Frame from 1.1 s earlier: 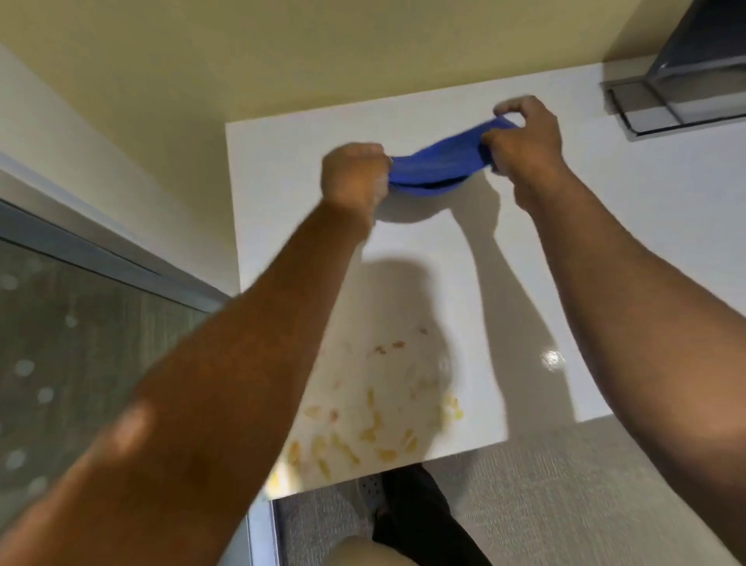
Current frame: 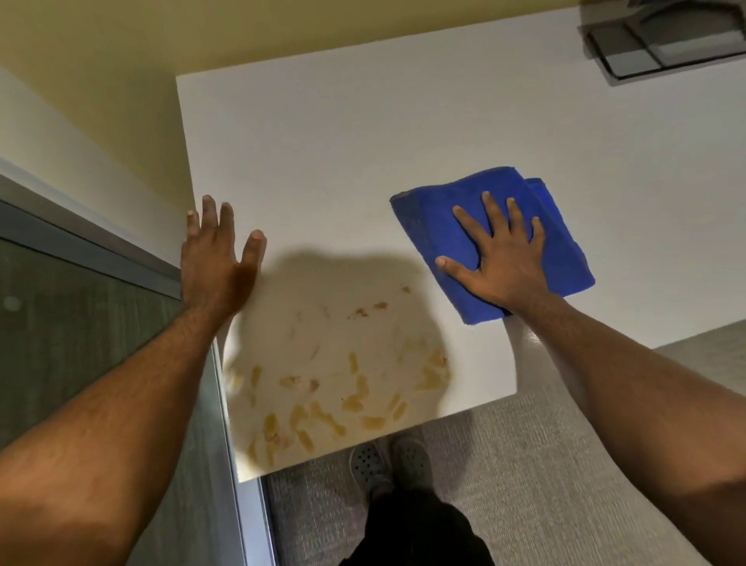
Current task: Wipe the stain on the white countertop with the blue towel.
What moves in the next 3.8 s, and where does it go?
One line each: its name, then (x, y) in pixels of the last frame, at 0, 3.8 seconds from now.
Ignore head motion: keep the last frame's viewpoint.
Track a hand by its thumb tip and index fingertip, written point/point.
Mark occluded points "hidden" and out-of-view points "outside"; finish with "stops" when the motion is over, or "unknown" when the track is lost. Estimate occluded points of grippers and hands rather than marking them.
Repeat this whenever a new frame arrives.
blue towel: (492, 243) (458, 302)
right hand: (444, 251)/(462, 204) (416, 304)/(419, 264)

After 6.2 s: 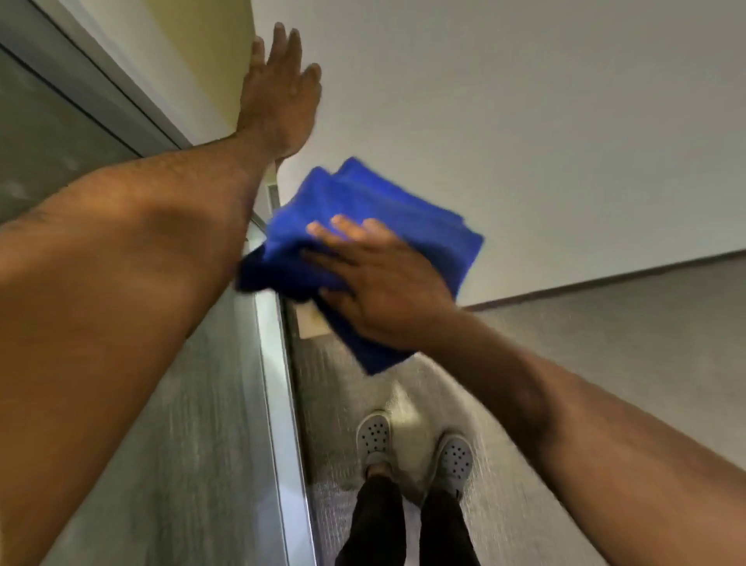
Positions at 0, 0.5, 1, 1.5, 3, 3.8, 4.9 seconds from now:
blue towel: (364, 257) (543, 246) (442, 238) (484, 261) (556, 253) (332, 215) (444, 208)
left hand: (311, 88)/(296, 76) (307, 82)/(288, 61) (305, 100)/(288, 73) (300, 108)/(286, 95) (309, 98)/(307, 114) (279, 43)/(297, 73) (311, 24)/(292, 49)
right hand: (325, 283)/(309, 243) (507, 268)/(500, 220) (391, 258)/(396, 213) (453, 279)/(450, 238) (517, 257)/(557, 244) (272, 251)/(277, 238) (378, 208)/(415, 151)

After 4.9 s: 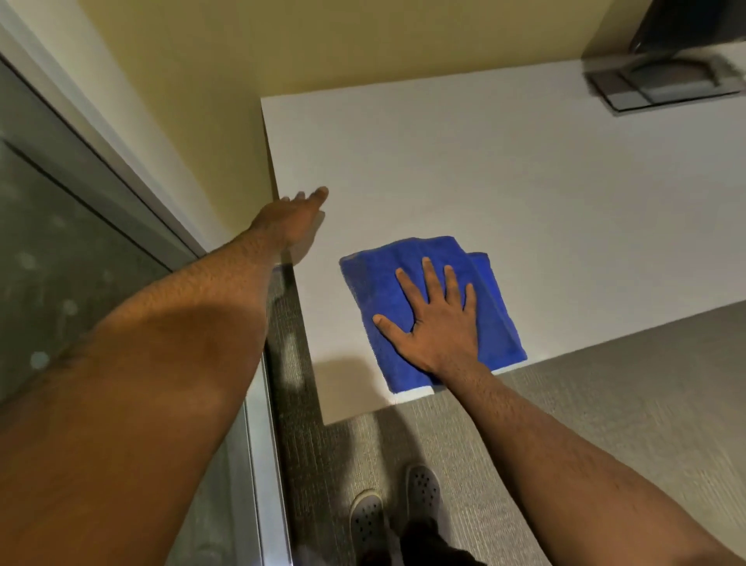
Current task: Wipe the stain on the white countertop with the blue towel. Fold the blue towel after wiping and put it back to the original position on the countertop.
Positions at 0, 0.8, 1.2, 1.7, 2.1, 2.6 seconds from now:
blue towel: (431, 312) (432, 222) (424, 224) (423, 220) (431, 212) (376, 110)
left hand: (328, 186)/(307, 192) (337, 187)/(325, 196) (378, 235)/(353, 244) (394, 243)/(373, 230) (394, 218)/(381, 199) (335, 119)/(319, 84)
right hand: (382, 314)/(405, 269) (386, 227)/(398, 191) (461, 205)/(482, 192) (461, 212)/(469, 185) (470, 197)/(455, 178) (414, 106)/(408, 85)

